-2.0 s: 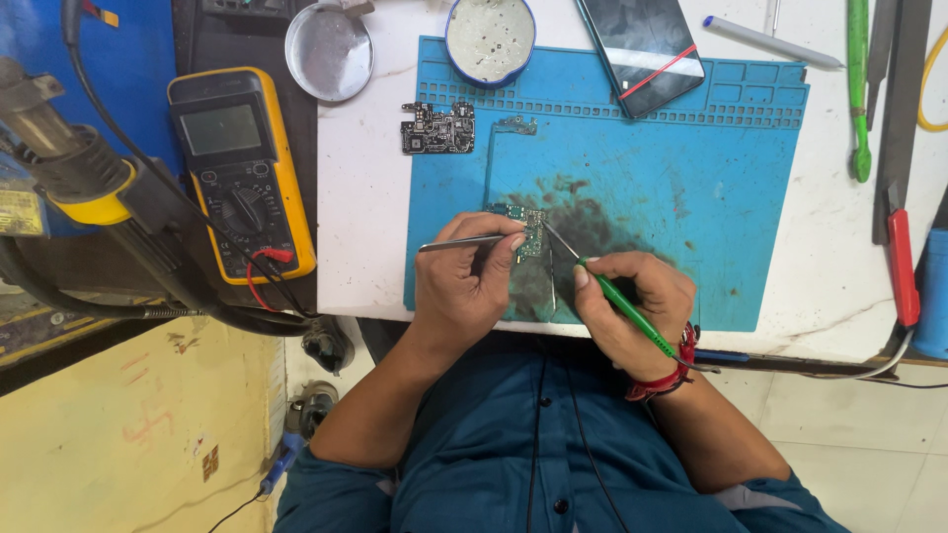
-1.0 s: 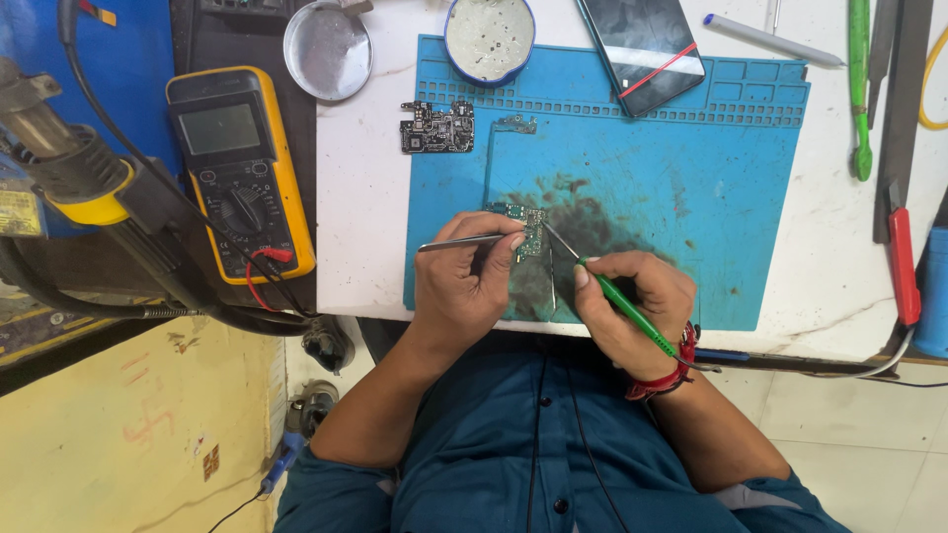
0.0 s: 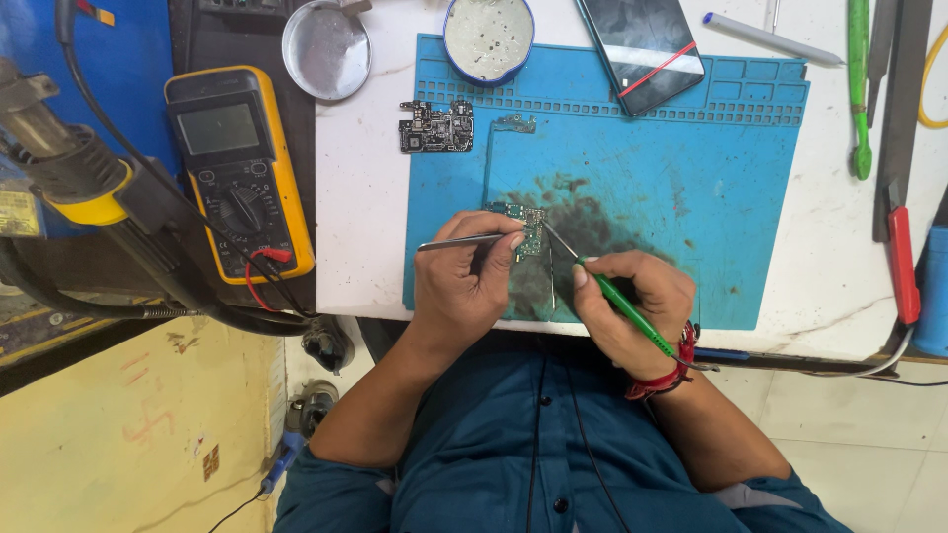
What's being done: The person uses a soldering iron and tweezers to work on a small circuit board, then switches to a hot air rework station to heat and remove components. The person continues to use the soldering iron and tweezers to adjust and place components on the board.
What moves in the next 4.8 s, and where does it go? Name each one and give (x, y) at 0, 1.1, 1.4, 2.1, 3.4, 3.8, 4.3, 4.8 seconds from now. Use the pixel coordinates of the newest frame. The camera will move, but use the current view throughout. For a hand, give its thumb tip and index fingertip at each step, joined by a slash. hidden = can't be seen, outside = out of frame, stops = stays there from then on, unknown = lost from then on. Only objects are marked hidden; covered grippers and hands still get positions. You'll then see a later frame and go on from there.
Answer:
green soldering iron: (610, 290) (629, 278) (597, 258) (583, 238) (626, 301) (616, 297) stops
metal tweezers: (474, 240) (474, 240) (437, 257) (422, 269) (459, 247) stops
left hand: (517, 234)/(515, 224) (515, 234)/(514, 225) (488, 246)/(485, 234) (476, 257)/(466, 241) (505, 245)/(501, 232) stops
right hand: (582, 269)/(590, 266) (601, 263)/(600, 242) (564, 280)/(577, 217) (553, 249)/(562, 197) (602, 285)/(607, 275) (588, 279)/(596, 273) stops

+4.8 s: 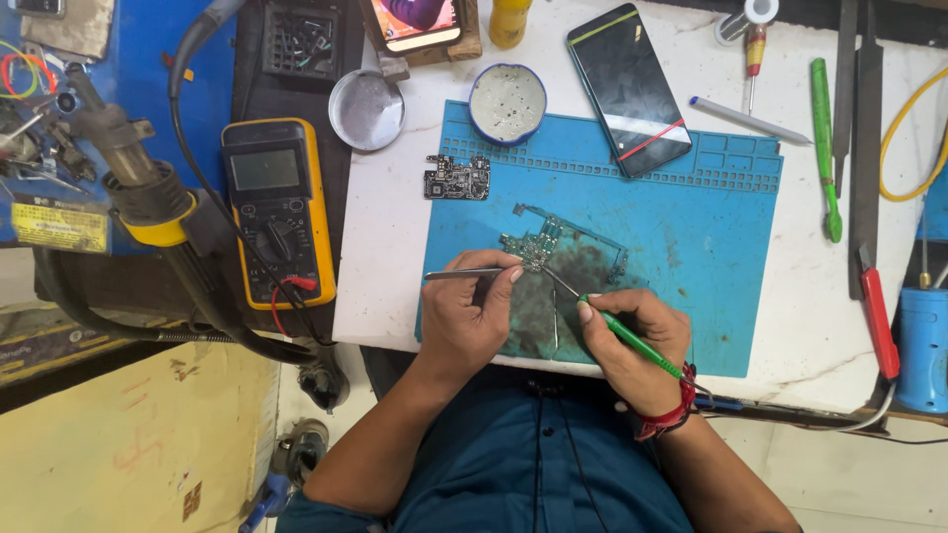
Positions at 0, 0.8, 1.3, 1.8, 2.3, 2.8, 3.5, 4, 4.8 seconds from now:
green soldering iron: (613, 324) (612, 322) (612, 322) (616, 322) (614, 324) (615, 323) (615, 321) (611, 322) (667, 336)
right hand: (587, 307)/(593, 301) (588, 306)/(594, 300) (586, 308)/(593, 300) (590, 306)/(595, 300) (588, 306)/(594, 300) (590, 306)/(599, 299) (590, 304)/(598, 299) (585, 306)/(596, 300) (643, 314)/(660, 315)

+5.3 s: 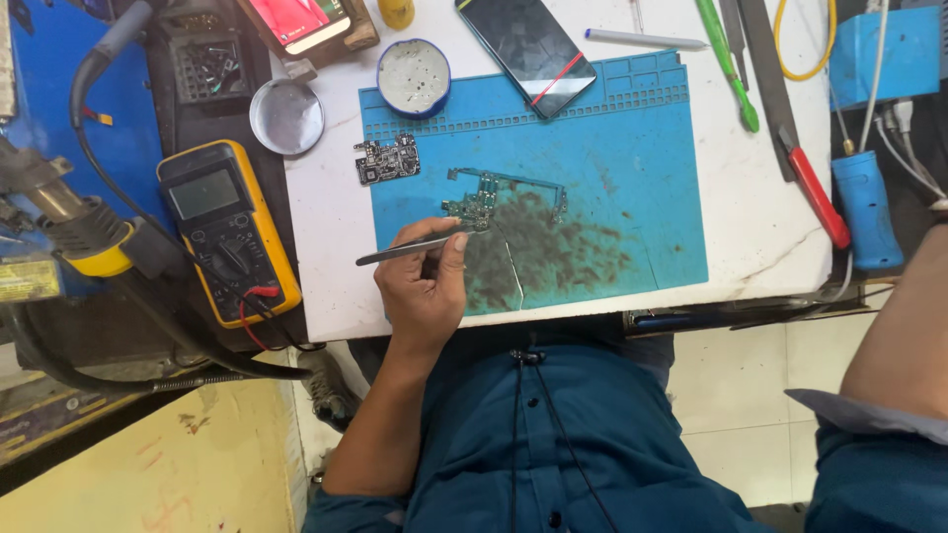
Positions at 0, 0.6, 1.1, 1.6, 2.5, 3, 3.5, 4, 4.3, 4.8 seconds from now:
metal tweezers: (419, 246) (426, 245) (422, 247) (491, 328) (621, 218) (606, 215) (605, 218) (615, 269) (484, 316) (427, 313)
black and yellow hot air gun: (98, 253) (98, 253) (98, 253) (98, 253) (107, 242) (31, 221) (112, 265) (330, 258) (514, 244) (468, 249)
left hand: (461, 235)/(451, 221) (467, 237)/(457, 222) (463, 237)/(454, 223) (531, 300)/(516, 280) (220, 313)/(190, 320) (184, 315)/(155, 303) (239, 350)/(200, 335) (355, 346)/(310, 333) (456, 345)/(431, 320) (426, 393)/(374, 306)
right hand: (931, 135)/outside (757, 179)/(770, 161) (821, 204)/(842, 185) (556, 327)/(570, 295) (581, 213)/(588, 195) (569, 214)/(579, 192) (568, 214)/(577, 195) (584, 249)/(587, 253) (485, 330)/(468, 328) (448, 335)/(415, 322)

